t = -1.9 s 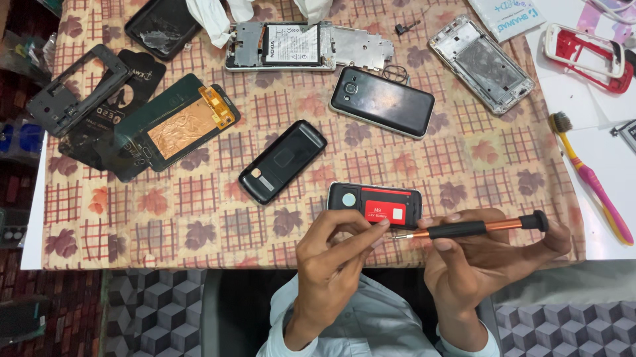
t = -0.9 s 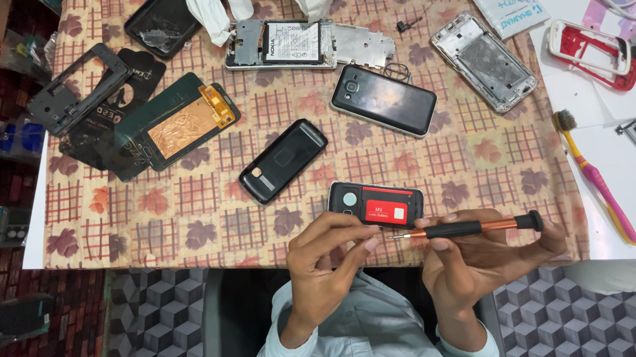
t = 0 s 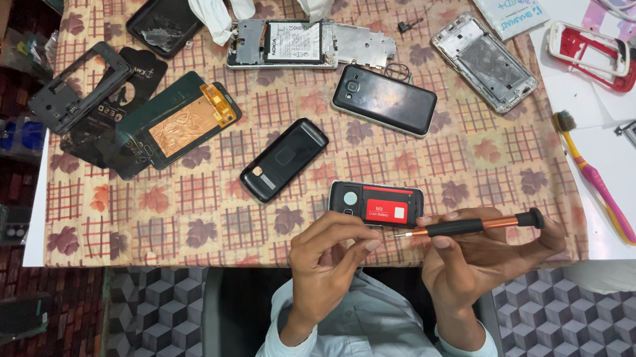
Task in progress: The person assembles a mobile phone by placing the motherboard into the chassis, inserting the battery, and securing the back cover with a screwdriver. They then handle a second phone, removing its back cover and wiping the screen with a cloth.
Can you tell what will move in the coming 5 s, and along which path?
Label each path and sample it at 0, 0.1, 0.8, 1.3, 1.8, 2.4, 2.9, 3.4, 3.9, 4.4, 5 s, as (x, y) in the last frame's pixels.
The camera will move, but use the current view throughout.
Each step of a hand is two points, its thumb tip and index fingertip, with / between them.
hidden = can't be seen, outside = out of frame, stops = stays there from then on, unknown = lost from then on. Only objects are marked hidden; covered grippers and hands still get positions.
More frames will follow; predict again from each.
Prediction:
orange and black precision screwdriver: (469, 226) (469, 225) (465, 229) (461, 261) (456, 265) (458, 264) (459, 264) (457, 260) (507, 198) (536, 234) (545, 248)
left hand: (373, 240)/(374, 230) (374, 242)/(374, 230) (373, 248)/(371, 237) (366, 268)/(348, 262) (367, 271)/(348, 265) (374, 269)/(352, 267) (380, 267)/(363, 265) (388, 271)/(367, 260) (372, 238)/(362, 187) (370, 234)/(374, 191) (366, 226)/(365, 196)
right hand: (441, 228)/(537, 222) (440, 226)/(537, 222) (439, 231)/(539, 227) (435, 256)/(542, 259) (429, 261)/(538, 265) (430, 258)/(537, 265) (433, 261)/(539, 266) (433, 253)/(538, 257) (480, 203)/(574, 199) (501, 232)/(581, 215) (503, 234)/(631, 262)

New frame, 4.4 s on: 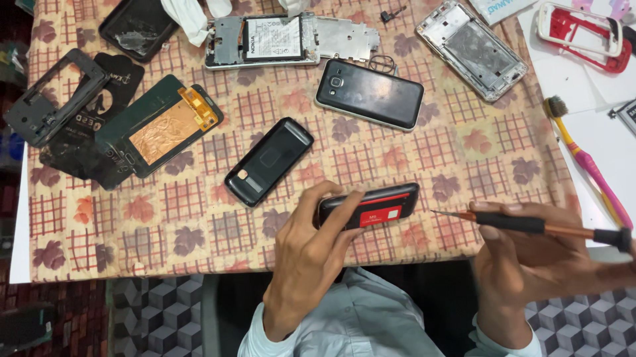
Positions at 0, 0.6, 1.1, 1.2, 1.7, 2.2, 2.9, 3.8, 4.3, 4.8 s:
orange and black precision screwdriver: (527, 225) (537, 239) (508, 246) (509, 239) (534, 227) (511, 201) (531, 198) (499, 230) (487, 216) (503, 235)
black keypad phone with red battery: (369, 206) (369, 202) (373, 218) (377, 218) (391, 224) (390, 221) (398, 215) (374, 204) (374, 202) (374, 198)
left hand: (357, 232)/(358, 189) (352, 225)/(347, 195) (376, 243)/(350, 190) (377, 241)/(348, 186) (385, 249)/(352, 201) (401, 275)/(390, 242) (408, 256)/(397, 229) (378, 235)/(370, 205) (378, 232)/(373, 202) (419, 249)/(405, 219)
right hand: (491, 224)/(573, 205) (495, 226)/(624, 252) (467, 227)/(501, 227) (470, 224)/(516, 221) (497, 213)/(516, 211) (472, 202)/(503, 194) (497, 204)/(524, 183) (489, 241)/(511, 216) (477, 223)/(538, 204) (491, 231)/(581, 212)

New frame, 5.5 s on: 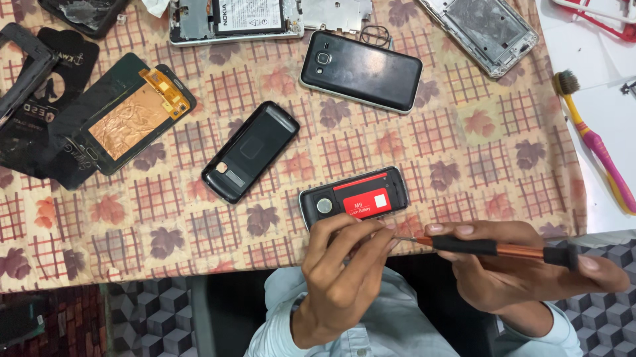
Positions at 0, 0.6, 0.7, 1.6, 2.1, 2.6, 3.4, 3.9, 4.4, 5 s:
orange and black precision screwdriver: (485, 248) (496, 215) (493, 213) (490, 199) (484, 196) (488, 195) (497, 180) (492, 174) (474, 191) (464, 205)
left hand: (389, 238)/(388, 224) (389, 242)/(389, 231) (383, 249)/(381, 240) (344, 253)/(342, 249) (346, 249)/(343, 245) (348, 245)/(345, 241) (361, 245)/(358, 234) (353, 261)/(327, 234) (343, 228)/(320, 182) (342, 225)/(320, 182)
right hand: (544, 252)/(481, 242) (486, 233)/(543, 196) (478, 223)/(555, 191) (462, 209)/(558, 181) (456, 206)/(557, 181) (461, 206)/(560, 179) (472, 190)/(571, 166) (469, 184)/(561, 152) (464, 201)/(544, 179) (461, 209)/(525, 205)

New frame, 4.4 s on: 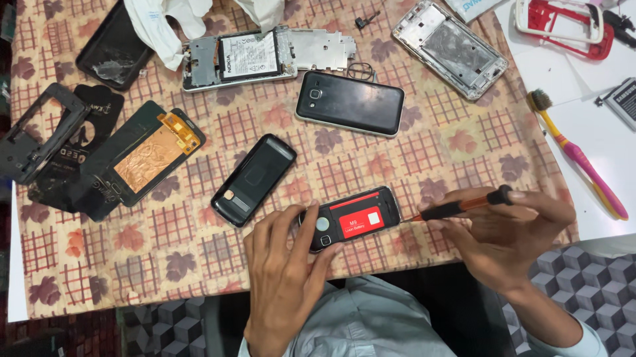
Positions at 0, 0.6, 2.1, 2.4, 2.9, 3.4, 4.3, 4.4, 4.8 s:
orange and black precision screwdriver: (454, 208) (445, 221) (430, 227) (436, 224) (445, 217) (459, 220) (439, 152) (438, 153) (437, 159)
left hand: (337, 248)/(313, 207) (336, 245)/(314, 206) (337, 250)/(313, 208) (337, 248)/(313, 207) (336, 247)/(313, 207) (334, 246)/(311, 208) (273, 240)/(242, 213) (258, 237)/(226, 209) (238, 232)/(228, 220)
right hand: (448, 218)/(511, 193) (445, 226)/(495, 217) (416, 229)/(463, 226) (419, 218)/(469, 225) (436, 221)/(493, 220) (440, 217)/(499, 221) (440, 164)/(442, 144) (440, 165)/(440, 145) (429, 170)/(439, 148)

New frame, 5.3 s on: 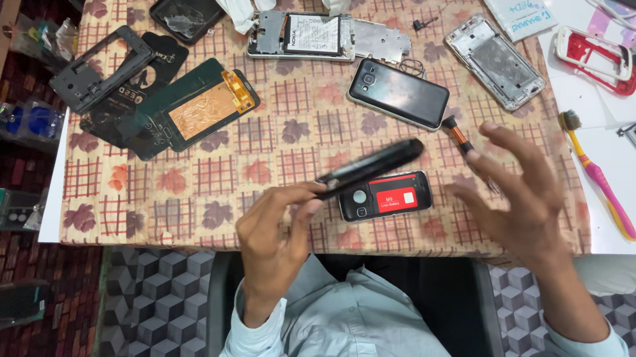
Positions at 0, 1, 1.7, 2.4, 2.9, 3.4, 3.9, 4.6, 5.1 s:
black keypad phone with red battery: (385, 196) (385, 196) (386, 193) (378, 186) (376, 184) (369, 201) (368, 204) (374, 238) (393, 256)
glossy black phone back cover: (368, 169) (394, 173) (384, 190) (377, 179) (375, 178) hidden hidden (373, 230) (390, 249)
left hand: (316, 198)/(308, 193) (363, 223)/(351, 158) (357, 226)/(359, 176) (347, 206)/(354, 173) (326, 203)/(343, 172) (342, 190)/(343, 182) (335, 189)/(337, 184) (324, 232)/(337, 207) (343, 248)/(349, 233)
right hand: (448, 190)/(472, 157) (424, 205)/(432, 161) (417, 213)/(401, 171) (416, 199)/(409, 169) (405, 188)/(405, 166) (404, 199)/(382, 191) (407, 196)/(388, 197) (414, 246)/(411, 222) (438, 254)/(442, 239)

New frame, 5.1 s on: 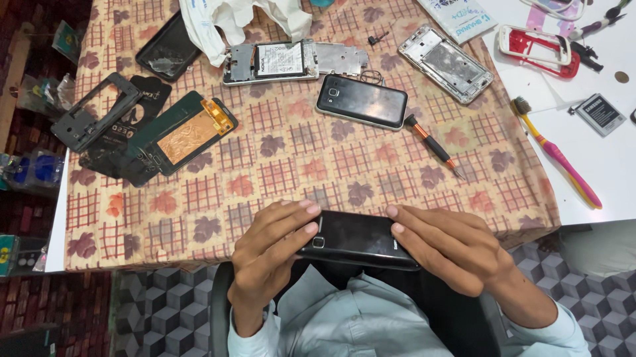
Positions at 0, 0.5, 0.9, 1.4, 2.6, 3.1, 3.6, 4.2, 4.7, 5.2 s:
black keypad phone with red battery: (358, 240) (361, 236) (356, 248) (356, 246) (329, 215) (326, 201) (325, 196) (330, 201) (326, 202) (341, 194)
left hand: (313, 238)/(314, 221) (307, 225)/(321, 206) (315, 227)/(331, 200) (321, 230)/(336, 204) (311, 216)/(299, 191) (302, 197)/(291, 178) (306, 203)/(290, 168) (314, 210)/(299, 172) (315, 205)/(296, 164) (336, 204)/(323, 178)
right hand: (401, 235)/(400, 220) (394, 245)/(403, 222) (380, 289)/(384, 261) (380, 282)/(381, 258) (351, 224)/(351, 200) (350, 228)/(344, 180) (353, 227)/(347, 175) (355, 205)/(349, 182) (351, 209)/(347, 185) (349, 216)/(352, 192)

